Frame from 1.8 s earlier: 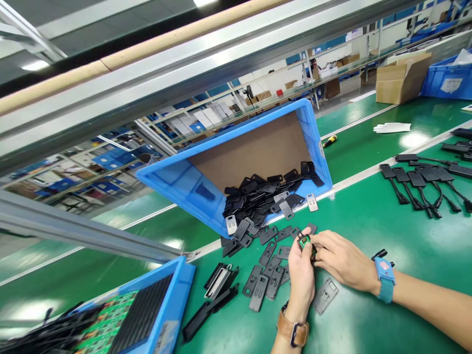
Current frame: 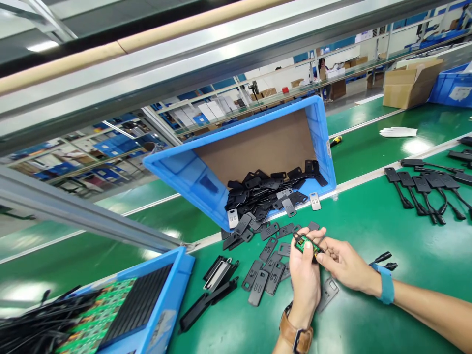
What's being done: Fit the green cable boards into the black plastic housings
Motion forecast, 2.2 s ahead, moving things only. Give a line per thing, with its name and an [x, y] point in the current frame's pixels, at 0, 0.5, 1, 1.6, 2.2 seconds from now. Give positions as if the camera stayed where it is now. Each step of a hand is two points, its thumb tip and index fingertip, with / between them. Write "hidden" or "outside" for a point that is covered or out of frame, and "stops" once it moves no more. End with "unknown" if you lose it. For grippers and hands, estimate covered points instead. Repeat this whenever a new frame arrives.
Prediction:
green circuit board with black cables: [307, 245] [308, 246] [284, 247] [305, 242] [305, 243]
black plastic housing: [307, 247] [308, 249] [284, 249] [306, 245] [307, 246]
left hand: [310, 242]/[305, 232] [312, 243]/[315, 237] [284, 237]/[283, 234] [311, 240]/[310, 232] [316, 237]/[313, 233]
right hand: [315, 255]/[321, 260] [317, 258]/[313, 249] [326, 238]/[329, 231] [334, 241]/[337, 237] [318, 245]/[325, 239]

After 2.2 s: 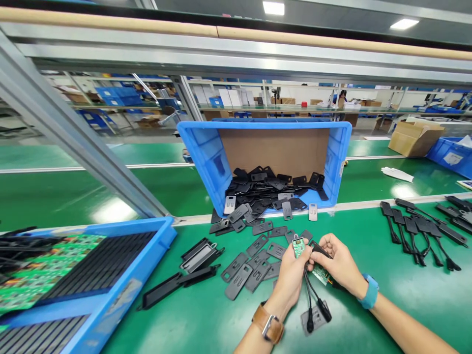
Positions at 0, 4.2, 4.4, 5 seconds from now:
black plastic housing: [300, 252] hidden [315, 244] [314, 245]

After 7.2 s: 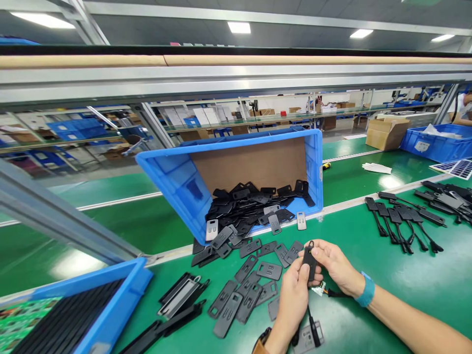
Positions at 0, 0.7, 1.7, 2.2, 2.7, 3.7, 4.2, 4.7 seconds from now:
black plastic housing: [309, 263] [307, 259] [368, 208] [365, 204] stops
flat black housing cover: [310, 262] [308, 258] [368, 206] [365, 203] stops
green circuit board with black cables: [319, 288] [319, 288] [319, 288] [319, 288] [315, 272] [310, 265] [307, 260] [308, 257]
black plastic housing: [180, 297] [180, 297] [180, 297] [171, 303] [260, 260] [283, 265] [294, 268] [296, 265]
left hand: [311, 261]/[317, 261] [310, 261]/[315, 265] [279, 254]/[279, 247] [208, 283]/[201, 284] [263, 244]/[268, 244] unknown
right hand: [313, 249]/[305, 251] [316, 242]/[305, 252] [361, 211]/[370, 209] [332, 233]/[332, 229] [313, 278]/[319, 270] unknown

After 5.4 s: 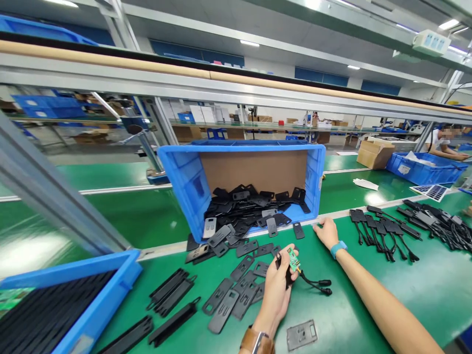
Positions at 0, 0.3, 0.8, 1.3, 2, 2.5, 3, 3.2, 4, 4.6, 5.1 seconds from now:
green circuit board with black cables: [294, 261] [293, 260] [300, 263] [306, 258] [302, 265] [302, 263] [300, 267] [300, 268] [297, 260] stops
black plastic housing: [285, 269] [285, 270] [295, 264] [299, 266] [303, 263] [305, 262] [304, 264] [303, 265] [301, 259] stops
left hand: [289, 250]/[294, 246] [287, 249]/[293, 246] [297, 252]/[300, 251] [292, 251]/[301, 254] [295, 253]/[300, 247] [298, 254]/[302, 248] [297, 254]/[301, 249] [296, 254]/[301, 249] [303, 258]/[296, 247] stops
right hand: [316, 225]/[319, 226] [313, 248]/[313, 247] [308, 272]/[306, 272] [312, 269]/[311, 268] [307, 277]/[302, 276] [307, 275]/[303, 274] [304, 279]/[301, 278] [305, 279]/[301, 280] [305, 277]/[299, 273] [300, 276]/[306, 293] [299, 278]/[309, 291]

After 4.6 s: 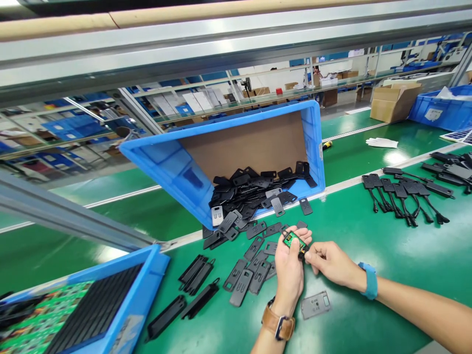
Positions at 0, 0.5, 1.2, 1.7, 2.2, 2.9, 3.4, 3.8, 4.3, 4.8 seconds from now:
flat black housing cover: [305, 206] [305, 206] [305, 206] [303, 205] [311, 218] [314, 221] [313, 219] [299, 241] [297, 244] [296, 245]
left hand: [299, 237]/[294, 229] [302, 239]/[297, 231] [298, 236]/[297, 229] [307, 245]/[295, 227] [304, 242]/[294, 228] [379, 302]/[388, 281] [298, 249]/[302, 232] [285, 237]/[290, 228] [286, 239]/[292, 229] [291, 238]/[293, 228]
right hand: [305, 254]/[314, 269] [305, 255]/[317, 267] [308, 247]/[314, 254] [305, 208]/[312, 204] [313, 217]/[315, 221] [318, 221]/[322, 217] [318, 220]/[322, 217] [304, 238]/[308, 240] [303, 242]/[306, 247] [302, 244]/[304, 248]

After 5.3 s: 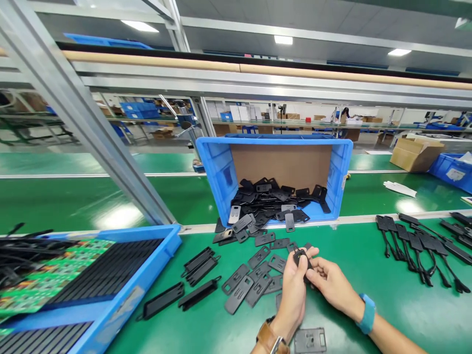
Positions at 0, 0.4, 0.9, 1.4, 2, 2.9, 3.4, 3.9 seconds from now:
black plastic housing: [303, 264] [304, 263] [307, 262] [310, 260] [307, 261] [313, 257] [329, 239] [372, 223]
flat black housing cover: [304, 262] [305, 262] [308, 261] [311, 259] [308, 260] [313, 256] [329, 237] [372, 221]
left hand: [306, 256]/[308, 252] [311, 255]/[309, 252] [310, 255]/[311, 254] [303, 252]/[306, 252] [302, 251]/[305, 254] [307, 252]/[312, 246] [304, 248]/[309, 240] [295, 254]/[296, 246]
right hand: [306, 271]/[305, 274] [308, 272]/[313, 277] [312, 272]/[314, 274] [313, 269]/[312, 268] [311, 269]/[312, 269] [319, 254]/[316, 268] [332, 239]/[330, 250] [363, 231]/[373, 219]

